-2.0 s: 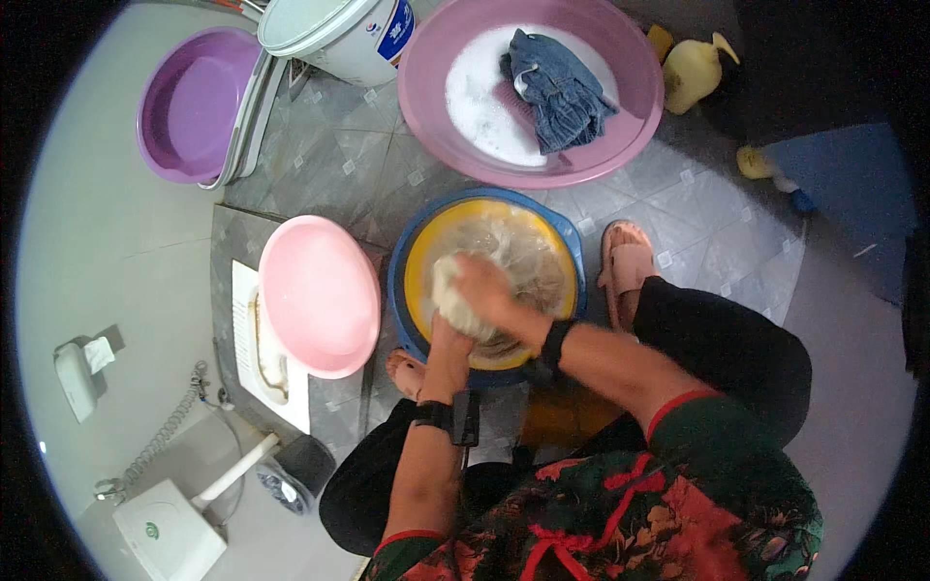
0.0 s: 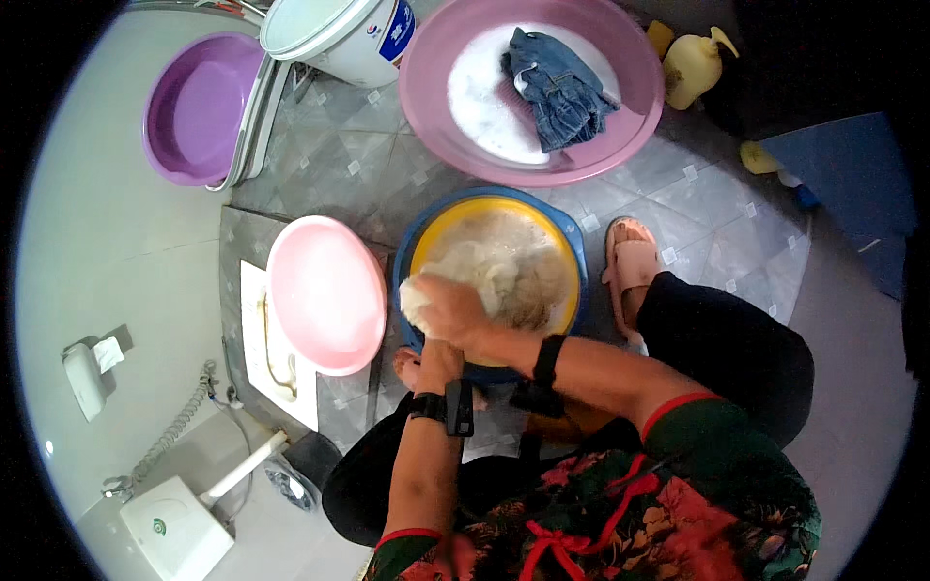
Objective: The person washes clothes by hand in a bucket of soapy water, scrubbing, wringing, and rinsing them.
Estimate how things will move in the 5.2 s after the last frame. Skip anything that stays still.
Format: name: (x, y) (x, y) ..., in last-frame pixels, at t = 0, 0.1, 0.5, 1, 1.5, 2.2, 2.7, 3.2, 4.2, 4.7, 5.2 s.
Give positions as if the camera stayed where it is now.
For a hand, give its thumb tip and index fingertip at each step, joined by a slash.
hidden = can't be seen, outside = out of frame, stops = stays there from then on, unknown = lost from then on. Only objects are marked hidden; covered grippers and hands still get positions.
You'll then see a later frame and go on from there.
cream white garment: (427, 298) (428, 298) (495, 248) (499, 254) (442, 283) (480, 246) (499, 244) (473, 260) (520, 255) (513, 298) (464, 287)
left hand: (437, 316)/(447, 305) (444, 290)/(456, 279) (501, 288)/(469, 253) (499, 271)/(489, 266) (437, 278)/(454, 267) (462, 275)/(437, 264) (521, 284)/(499, 263) (445, 265)/(457, 270) (488, 275)/(504, 249) (476, 302)/(501, 272) (446, 308)/(479, 279)
right hand: (422, 308)/(414, 279) (448, 280)/(442, 257) (513, 253)/(514, 228) (506, 247)/(505, 233) (442, 280)/(439, 268) (506, 240)/(506, 219) (520, 263)/(518, 251) (475, 246)/(475, 233) (518, 200)/(508, 186) (493, 241)/(469, 256) (450, 249)/(436, 245)

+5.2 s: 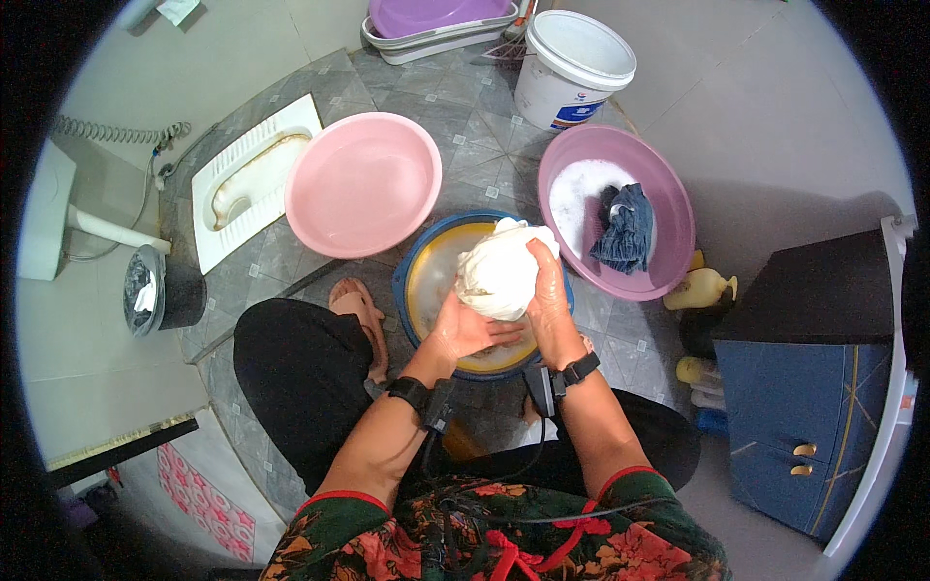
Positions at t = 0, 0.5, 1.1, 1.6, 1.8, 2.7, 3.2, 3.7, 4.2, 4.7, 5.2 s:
cream white garment: (500, 272) (494, 293) (502, 293) (509, 295) (503, 289) (501, 274) (507, 280) (518, 270) (540, 270) (539, 311) (535, 292)
left hand: (468, 274)/(505, 277) (455, 271)/(484, 271) (473, 277)/(488, 276) (485, 281)/(497, 267) (474, 276)/(487, 265) (460, 263)/(493, 253) (479, 267)/(489, 258) (503, 258)/(489, 232) (536, 281)/(543, 232) (532, 328)/(558, 306) (525, 350)/(550, 336)
right hand: (529, 241)/(514, 232) (518, 267)/(505, 264) (539, 284)/(515, 261) (534, 262)/(512, 257) (525, 255)/(515, 249) (527, 254)/(530, 252) (528, 258)/(509, 257) (536, 245)/(517, 240) (519, 231)/(502, 231) (503, 259)/(491, 261) (492, 268)/(488, 273)

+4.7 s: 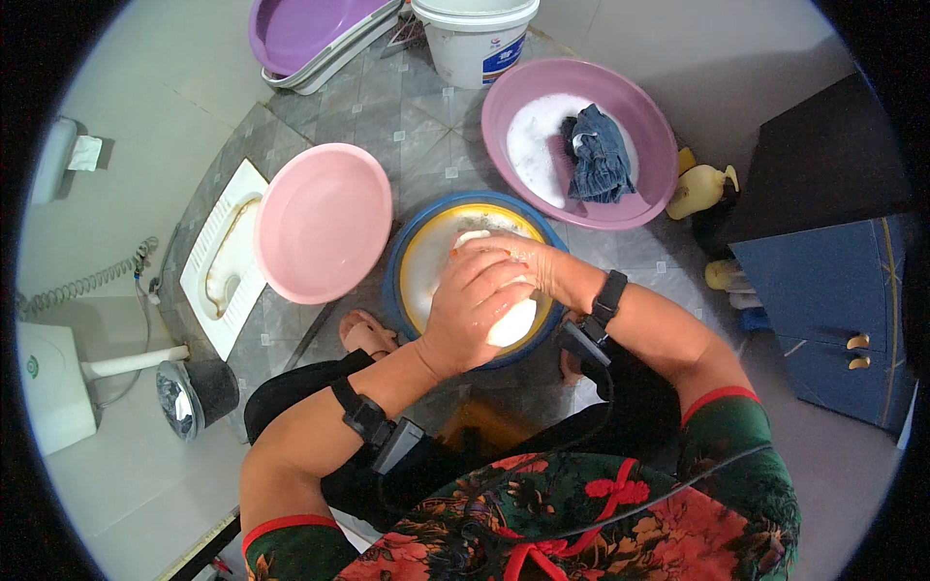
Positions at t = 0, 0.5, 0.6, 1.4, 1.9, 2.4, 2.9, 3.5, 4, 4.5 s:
cream white garment: (503, 305) (491, 289) (488, 291) (490, 310) (482, 313) (389, 200) (322, 263) (352, 231) stops
peach beige garment: hidden hidden hidden hidden hidden (458, 283) (458, 283) (470, 273) (473, 247) (469, 252)
left hand: (516, 314)/(532, 284) (519, 337)/(539, 314) (521, 342)/(538, 321) (531, 359)/(535, 348) (528, 358)/(530, 347) (365, 202)/(370, 202) (316, 255)/(308, 267) (457, 299)/(454, 265) (458, 257)/(453, 247) (440, 253)/(435, 246)
right hand: (468, 248)/(456, 255) (456, 264)/(455, 270) (455, 275)/(456, 278) (466, 311)/(463, 307) (460, 312)/(458, 308) (502, 207)/(494, 212) (514, 272)/(511, 268) (481, 278)/(478, 270) (503, 217)/(489, 231) (479, 239)/(479, 229)

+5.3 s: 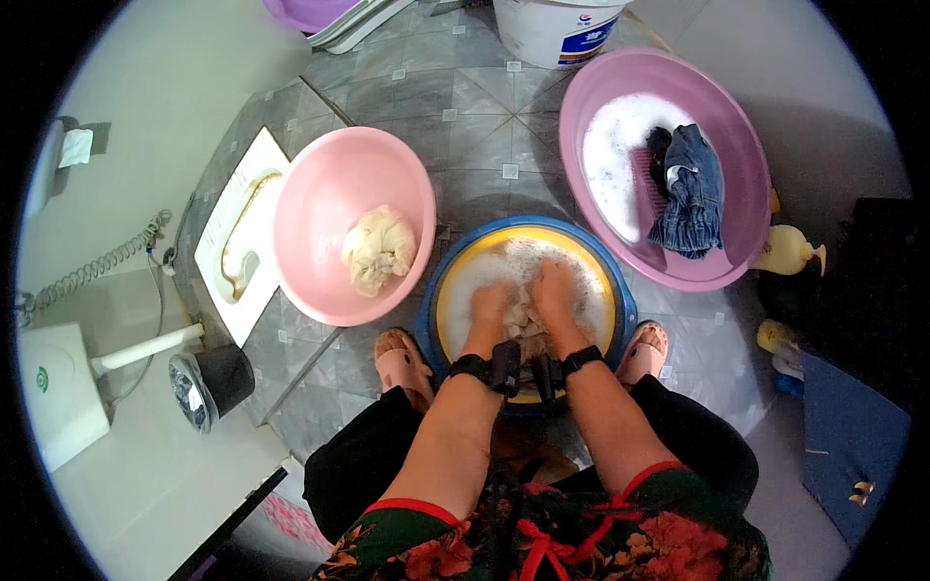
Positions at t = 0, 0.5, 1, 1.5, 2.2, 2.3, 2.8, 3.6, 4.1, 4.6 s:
peach beige garment: (520, 304) (512, 302) (513, 304) (520, 317) (506, 303) (522, 314) (530, 288) (515, 285) (518, 316) (532, 287)
left hand: (497, 278)/(502, 281) (490, 272)/(509, 274) (482, 267)/(508, 267) (503, 295)/(486, 299) (486, 281)/(500, 278) (497, 282)/(511, 280) (485, 258)/(505, 254) (489, 252)/(506, 252) (495, 284)/(512, 282) (487, 276)/(472, 263)
right hand: (533, 277)/(540, 271) (509, 277)/(514, 280) (523, 260)/(530, 264) (530, 287)/(546, 285) (489, 300)/(497, 296) (508, 293)/(516, 292) (543, 260)/(551, 253) (494, 298)/(497, 287) (476, 296)/(480, 300) (548, 262)/(553, 268)

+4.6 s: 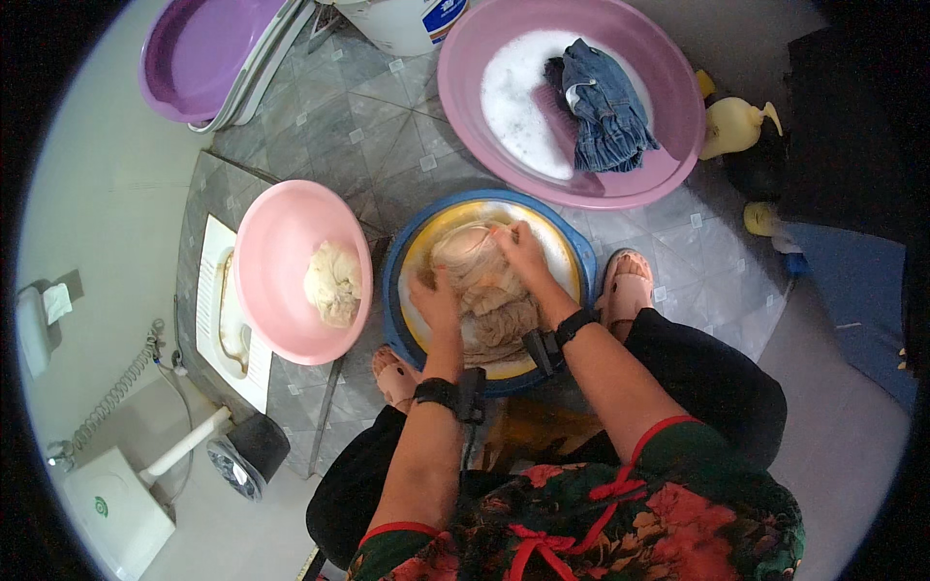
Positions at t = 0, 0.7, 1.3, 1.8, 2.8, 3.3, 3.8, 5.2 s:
peach beige garment: (474, 264) (441, 276) (462, 281) (489, 293) (446, 258) (447, 270) (476, 274) (425, 294)
left hand: (438, 269)/(424, 262) (418, 255)/(444, 247) (429, 267)/(446, 260) (486, 294)/(470, 268) (423, 268)/(438, 268) (462, 295)/(460, 277) (451, 267)/(448, 258) (419, 290)/(432, 278)
right hand: (491, 234)/(501, 237) (429, 296)/(436, 290) (466, 252)/(473, 255) (487, 269)/(497, 264) (455, 260)/(463, 242) (450, 274)/(462, 263) (479, 252)/(491, 234) (420, 305)/(435, 293)

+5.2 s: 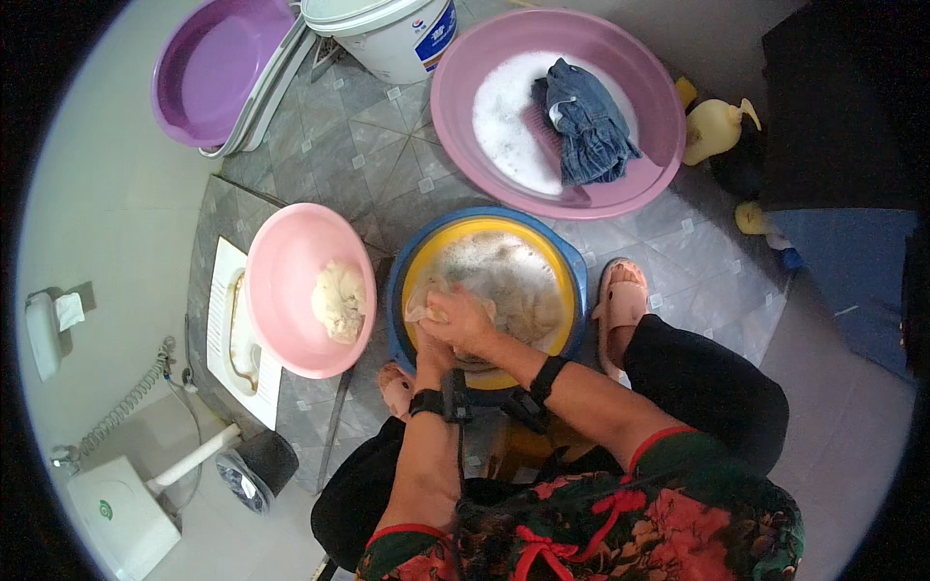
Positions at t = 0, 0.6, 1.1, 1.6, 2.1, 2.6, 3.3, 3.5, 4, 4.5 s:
peach beige garment: (433, 305) (477, 284) (491, 286) (419, 303) (473, 293) (499, 295) (442, 300) (444, 291) (441, 294) (435, 332)
left hand: (427, 302)/(440, 291) (445, 281)/(451, 280) (491, 306)/(484, 298) (421, 278)/(442, 272) (444, 279)/(460, 276) (499, 303)/(484, 285) (405, 280)/(439, 268) (412, 280)/(428, 267) (414, 294)/(417, 275) (396, 293)/(436, 286)
right hand: (427, 314)/(441, 303) (483, 257)/(496, 259) (499, 278)/(507, 275) (424, 311)/(431, 297) (469, 276)/(474, 271) (498, 278)/(509, 275) (455, 293)/(451, 285) (468, 272)/(459, 263) (480, 277)/(457, 271) (450, 346)/(441, 327)

